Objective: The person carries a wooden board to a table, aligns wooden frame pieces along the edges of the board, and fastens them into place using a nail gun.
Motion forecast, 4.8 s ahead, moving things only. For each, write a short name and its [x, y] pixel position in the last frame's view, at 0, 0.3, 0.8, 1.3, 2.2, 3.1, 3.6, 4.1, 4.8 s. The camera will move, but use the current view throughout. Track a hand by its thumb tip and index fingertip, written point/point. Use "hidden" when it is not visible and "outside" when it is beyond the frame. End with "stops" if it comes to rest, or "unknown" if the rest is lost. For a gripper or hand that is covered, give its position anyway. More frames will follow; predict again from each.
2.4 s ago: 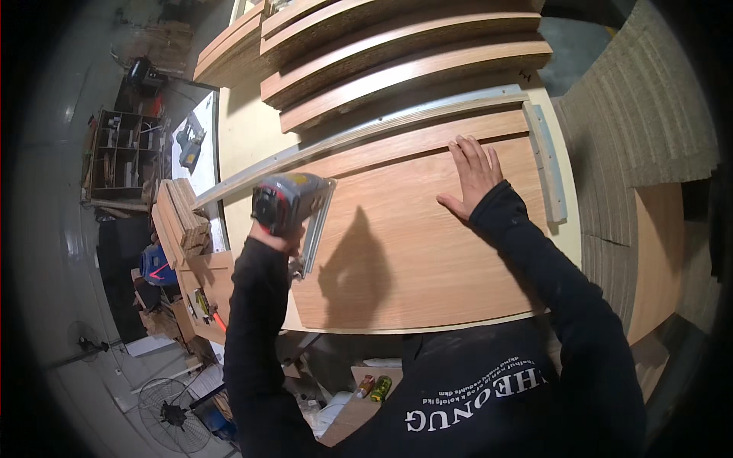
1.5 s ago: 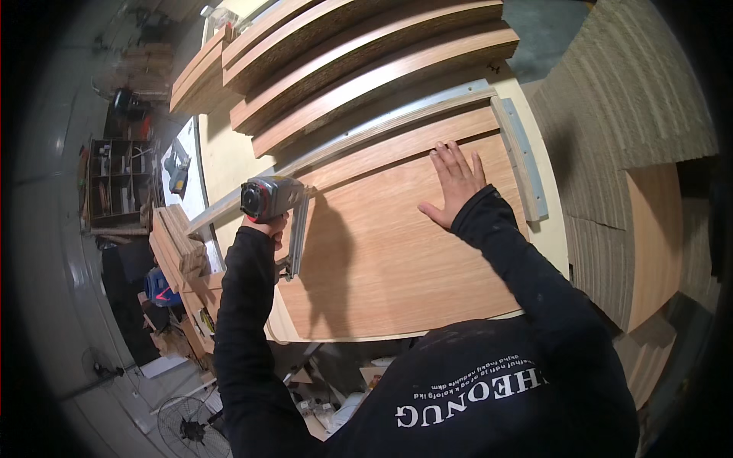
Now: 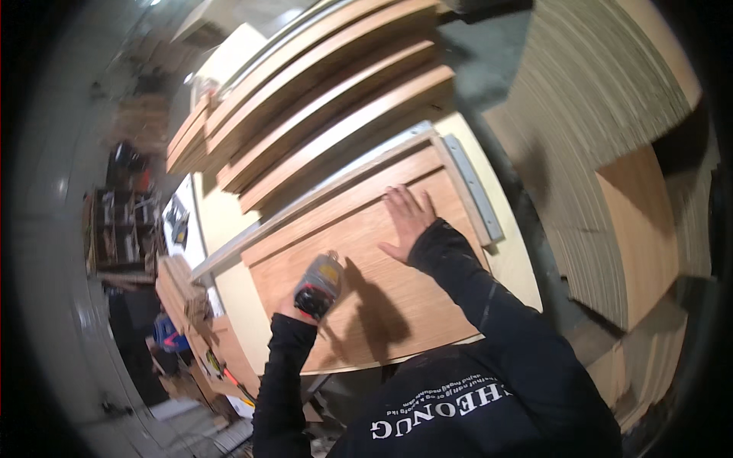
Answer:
gray pneumatic nail gun with red trim: [318, 290] [269, 345] [245, 342] [251, 343] stops
short wooden frame strip: hidden hidden hidden hidden [223, 316] [474, 248] [470, 257] [456, 237] [451, 240]
short wooden frame strip: hidden hidden hidden hidden [211, 340] [273, 292] stops
left hand: [321, 289]/[318, 274] [283, 356]/[269, 345] [277, 332]/[262, 328] [188, 297]/[178, 305] [236, 339]/[217, 337] [378, 302]/[353, 277] [454, 275]/[422, 250] [465, 246]/[431, 223] [471, 260]/[434, 236]
right hand: [385, 242]/[391, 196] [396, 236]/[394, 199] [418, 275]/[425, 242] [336, 344]/[323, 315] [228, 328]/[232, 330] [449, 290]/[473, 261] [462, 334]/[473, 289] [487, 302]/[493, 269] [491, 312]/[489, 273]

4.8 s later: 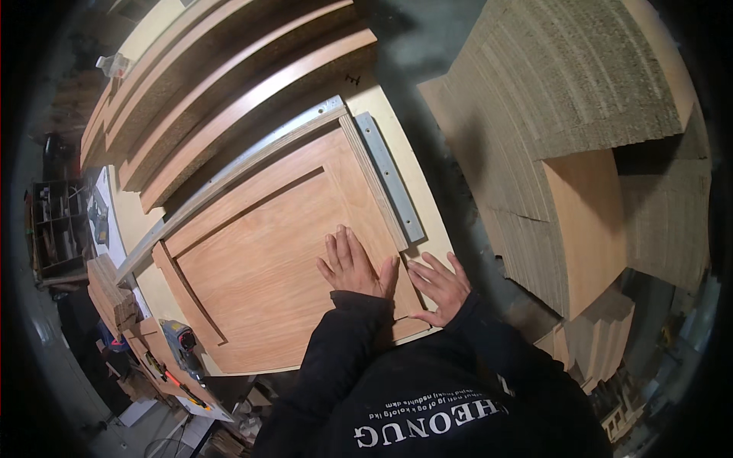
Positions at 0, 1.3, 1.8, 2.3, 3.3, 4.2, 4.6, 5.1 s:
gray pneumatic nail gun with red trim: [182, 346] [186, 339] [177, 329] [220, 256] [277, 182] [273, 173] [284, 159] [303, 160]
short wooden frame strip: [369, 235] [385, 239] [382, 238] [379, 239] [374, 241] stops
left hand: [392, 258]/[348, 232] [207, 331]/[192, 326] [193, 309]/[175, 297] [232, 238]/[234, 216] [277, 185]/[280, 165] [275, 178]/[278, 148] [276, 164]/[282, 145] [296, 162]/[301, 144]

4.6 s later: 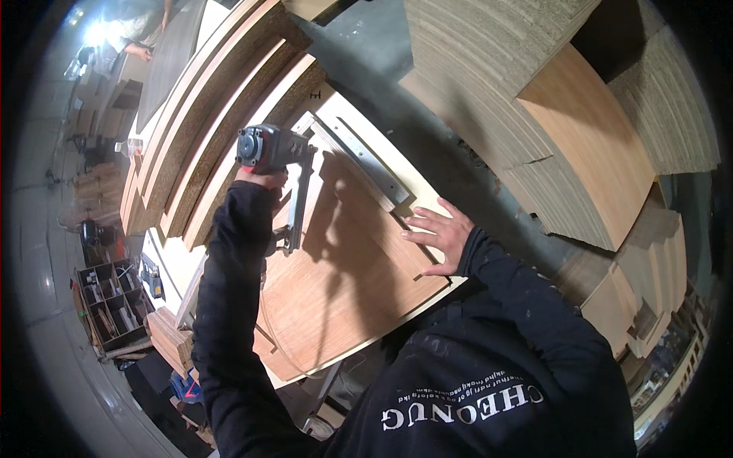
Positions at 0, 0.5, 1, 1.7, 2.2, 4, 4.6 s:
gray pneumatic nail gun with red trim: [281, 172] [289, 166] [292, 166] [337, 258] [310, 294] [329, 303] [305, 276]
left hand: [280, 181]/[281, 166] [291, 173]/[292, 158] [298, 172]/[298, 155] [339, 268]/[344, 245] [336, 294]/[318, 284] [364, 317]/[323, 288] [319, 298]/[304, 272]

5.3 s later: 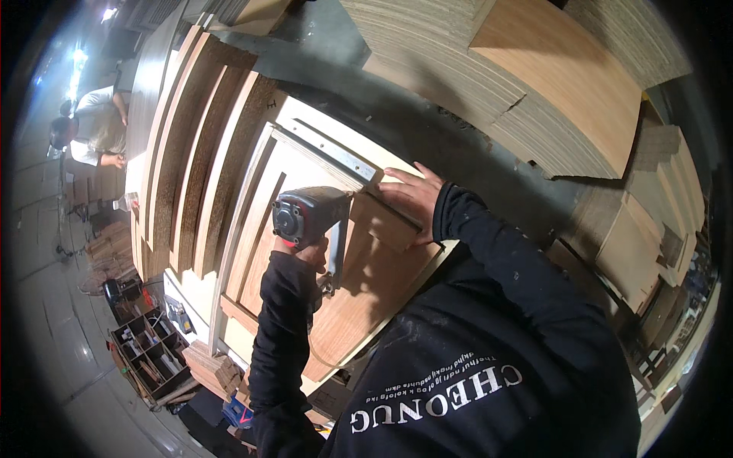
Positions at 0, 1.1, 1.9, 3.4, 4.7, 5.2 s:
gray pneumatic nail gun with red trim: [315, 227] [305, 244] [352, 280] [368, 267] [279, 389] [287, 394]
short wooden frame strip: [243, 317] [243, 317] [243, 317] [243, 317] [256, 329] [259, 360]
left hand: [323, 235]/[323, 217] [315, 252]/[313, 234] [360, 290]/[356, 265] [380, 282]/[375, 255] [293, 377]/[278, 380] [327, 372]/[298, 359]
right hand: [415, 238]/[385, 189] [413, 240]/[386, 193] [407, 234]/[382, 192] [407, 232]/[379, 194] [290, 320]/[268, 302] [289, 347]/[264, 331]

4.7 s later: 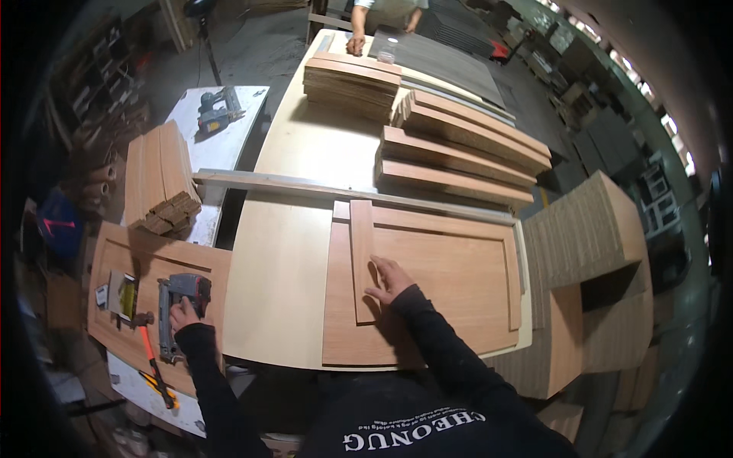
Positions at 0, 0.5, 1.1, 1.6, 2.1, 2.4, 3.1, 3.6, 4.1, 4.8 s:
short wooden frame strip: [365, 261] [311, 278] [331, 270] [341, 275] [335, 273] stops
left hand: [210, 318]/[186, 298] [349, 365]/[323, 325] [345, 362]/[327, 324] [346, 359]/[328, 324] [343, 358]/[327, 322] [343, 356]/[327, 319] [342, 347]/[324, 318] [341, 351]/[323, 308] [335, 347]/[319, 330] [316, 345]/[305, 325]
right hand: [369, 291]/[374, 258] [345, 308]/[348, 270] [352, 296]/[359, 256] unknown

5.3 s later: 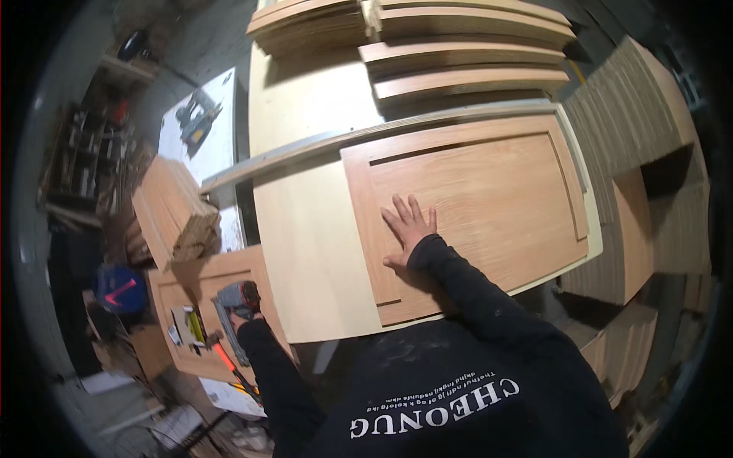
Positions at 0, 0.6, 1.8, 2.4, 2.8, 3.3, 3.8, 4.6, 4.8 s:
gray pneumatic nail gun with red trim: [237, 317] [263, 218] [290, 240] stops
short wooden frame strip: [370, 232] [370, 232] [387, 225] [384, 225] [383, 225] [398, 222] [381, 223] [375, 237] [373, 238]
left hand: [257, 310]/[233, 304] [268, 232]/[264, 225] [409, 271]/[366, 248] [402, 271]/[362, 248] [401, 271]/[362, 247] unknown
right hand: [388, 262]/[386, 209] [382, 264]/[378, 213] [394, 179]/[396, 159] [391, 182]/[393, 159] [389, 182]/[390, 159] [390, 183]/[391, 160] [396, 209]/[393, 179] [387, 240]/[390, 187] unknown

